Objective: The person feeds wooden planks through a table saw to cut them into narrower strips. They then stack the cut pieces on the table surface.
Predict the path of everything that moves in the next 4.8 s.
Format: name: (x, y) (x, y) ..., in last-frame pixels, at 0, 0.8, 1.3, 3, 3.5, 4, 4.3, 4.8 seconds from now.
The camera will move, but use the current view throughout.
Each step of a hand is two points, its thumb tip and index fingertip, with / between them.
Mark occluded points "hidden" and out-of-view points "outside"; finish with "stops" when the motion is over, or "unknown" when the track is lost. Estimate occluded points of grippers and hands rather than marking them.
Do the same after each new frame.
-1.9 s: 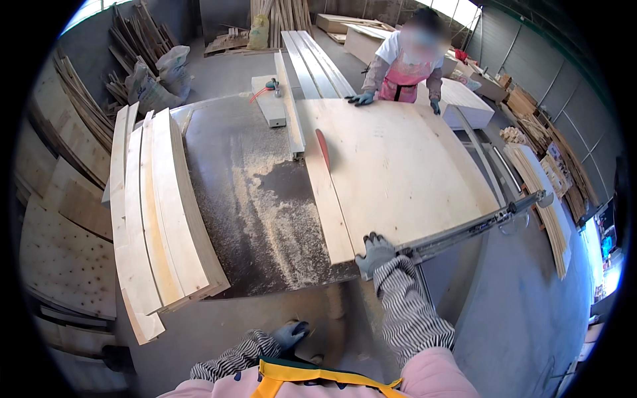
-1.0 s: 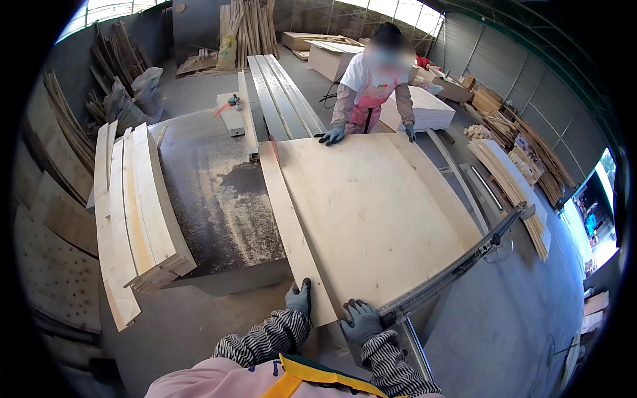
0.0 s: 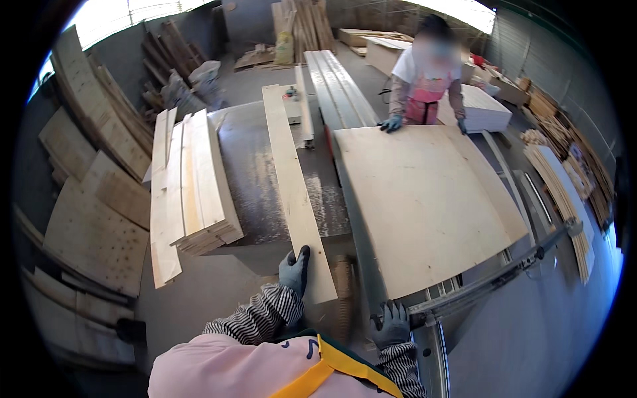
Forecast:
large plywood sheet: (423, 199) (400, 150) (381, 102) stops
narrow plywood strip: (295, 189) (236, 190) (232, 184) (241, 180) stops
sliding saw carriage with metal crosscut fence: (493, 279) (469, 216) (418, 132) stops
left hand: (303, 249)/(305, 254) (247, 259)/(252, 267) (260, 252)/(267, 256) (265, 300)/(267, 303) (288, 266)/(286, 254) (302, 233)/(292, 218) stops
right hand: (372, 322)/(385, 306) (356, 228)/(366, 211) (341, 271)/(350, 255) (358, 329)/(368, 324) (413, 319)/(430, 317) (431, 303)/(434, 310) stops

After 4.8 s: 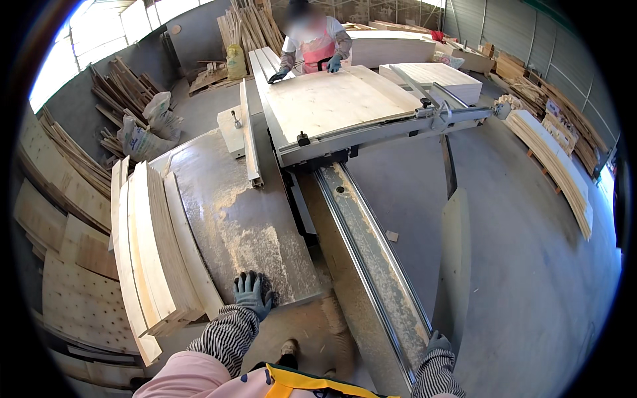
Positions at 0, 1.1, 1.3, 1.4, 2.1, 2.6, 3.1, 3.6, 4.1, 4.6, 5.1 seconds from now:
right hand: (437, 331)/(439, 338) (436, 332)/(437, 337) (436, 332)/(437, 337) (437, 331)/(438, 337) (436, 332)/(437, 337) (434, 335)/(435, 341) (430, 331)/(430, 336) (426, 325)/(424, 334) (427, 326)/(426, 334) (427, 326)/(429, 331) (342, 356)/(362, 347)

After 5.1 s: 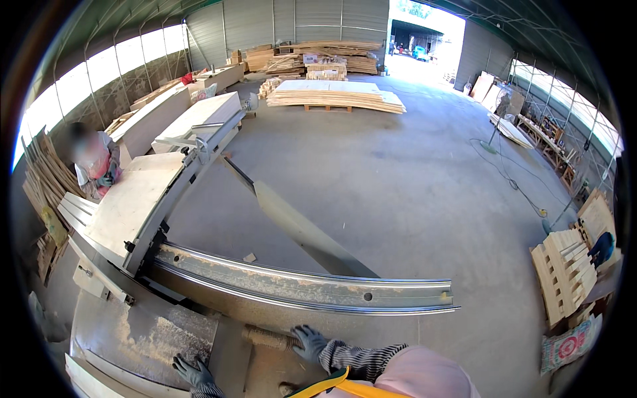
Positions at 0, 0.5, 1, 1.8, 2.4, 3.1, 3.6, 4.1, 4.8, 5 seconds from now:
left hand: (197, 361)/(178, 358) (250, 371)/(233, 361) (252, 367)/(237, 359) (253, 365)/(240, 357) (257, 365)/(244, 358) (260, 367)/(249, 362) (264, 370)/(253, 365) (266, 378)/(257, 374) outside outside
right hand: (293, 346)/(296, 328) (310, 352)/(314, 339) (303, 359)/(305, 347) (306, 360)/(308, 350) (311, 360)/(313, 350) (312, 362)/(314, 353) (315, 363)/(316, 355) (316, 366)/(316, 356) (321, 367)/(321, 359) (325, 365)/(325, 355)

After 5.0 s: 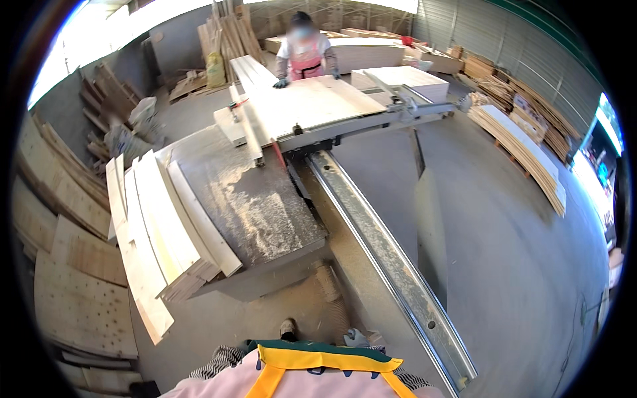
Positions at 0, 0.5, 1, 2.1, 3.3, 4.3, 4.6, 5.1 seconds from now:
large plywood sheet: (318, 102) (318, 102) (318, 102) (350, 169) (380, 180) (376, 182) (362, 162) (341, 132)
narrow plywood strip: hidden (264, 143) (264, 143) (286, 185) (315, 209) (282, 265) (238, 237) (204, 219)
sliding saw carriage with metal crosscut fence: (368, 123) (368, 123) (368, 123) (436, 195) (472, 228) (462, 233) (455, 225) (431, 186)
left hand: (264, 337)/(262, 334) (262, 348)/(260, 347) (272, 343)/(271, 343) (303, 242)/(313, 253) (329, 243)/(331, 256) (304, 326)/(305, 324) (270, 289)/(271, 289) (228, 261)/(227, 271)
right hand: (343, 335)/(351, 329) (345, 334)/(352, 328) (352, 324)/(357, 317) (338, 257)/(341, 241) (344, 279)/(353, 267) (362, 308)/(366, 293) (356, 290)/(360, 276) (323, 228)/(327, 211)

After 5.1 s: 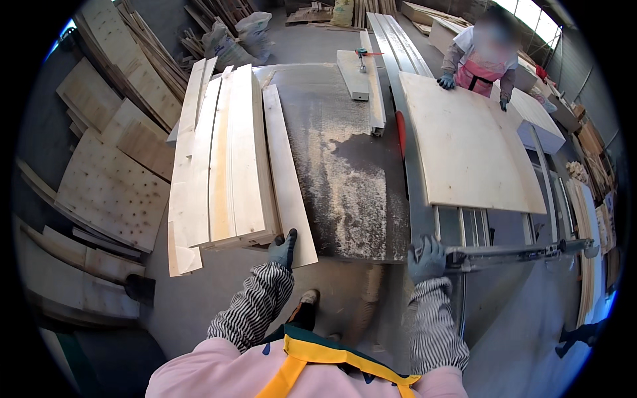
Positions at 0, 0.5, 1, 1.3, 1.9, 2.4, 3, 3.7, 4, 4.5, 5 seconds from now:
large plywood sheet: (473, 144) (438, 76) (438, 76) (438, 76) (438, 76) (438, 76) (438, 76) (438, 76) (438, 76) (461, 147) (466, 183)
narrow plywood strip: (288, 174) (284, 175) (281, 163) stops
sliding saw carriage with metal crosscut fence: (518, 254) (488, 127) (488, 127) (488, 127) (488, 127) (488, 127) (488, 127) (488, 127) (488, 127) (506, 222) (514, 262)
left hand: (294, 232)/(287, 237) (295, 275)/(293, 273) (291, 247)/(299, 248) (289, 245)/(294, 251) (293, 312)/(296, 311) (300, 322)/(304, 321) (307, 333)/(309, 331) (310, 329)/(310, 329) (306, 317)/(306, 317) (305, 310)/(306, 311) (361, 271)/(363, 277)
right hand: (413, 251)/(427, 236) (302, 270)/(307, 245) (301, 245)/(301, 222) (300, 249)/(305, 225) (365, 343)/(381, 331) (369, 353)/(386, 341) (372, 362)/(388, 352) (405, 333)/(419, 323) (427, 252)/(439, 238) (414, 203)/(426, 188) (412, 262)/(428, 242)

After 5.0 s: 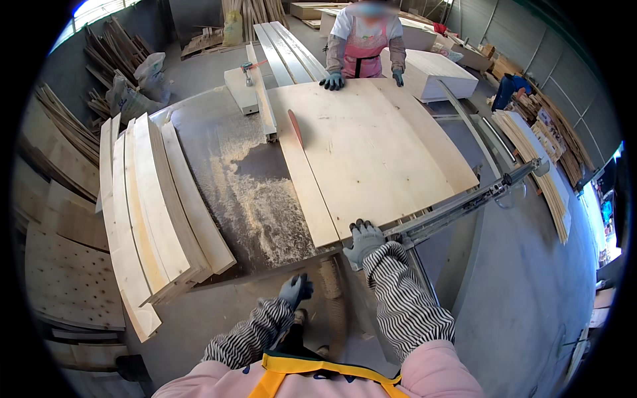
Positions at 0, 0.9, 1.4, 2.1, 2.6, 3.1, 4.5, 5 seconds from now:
large plywood sheet: (373, 154) (417, 210) (426, 212) (398, 153) (344, 81) stops
narrow plywood strip: (301, 169) (334, 231) (281, 247) (200, 219) (182, 199) (184, 202) (195, 222) (195, 222)
sliding saw carriage with metal crosscut fence: (458, 207) (494, 274) (495, 280) (482, 247) (436, 178) (406, 108) stops
left hand: (303, 274)/(308, 279) (352, 281)/(349, 286) (304, 309)/(302, 307) (228, 287)/(232, 289) (226, 271)/(232, 273) (222, 262)/(230, 272) (296, 347)/(293, 350) (289, 346)/(288, 350)
right hand: (346, 248)/(356, 223) (372, 333)/(391, 310) (390, 341)/(401, 322) (374, 309)/(378, 294) (336, 215)/(344, 193) (341, 321)/(349, 303) (371, 357)/(382, 347) (365, 352)/(376, 340)

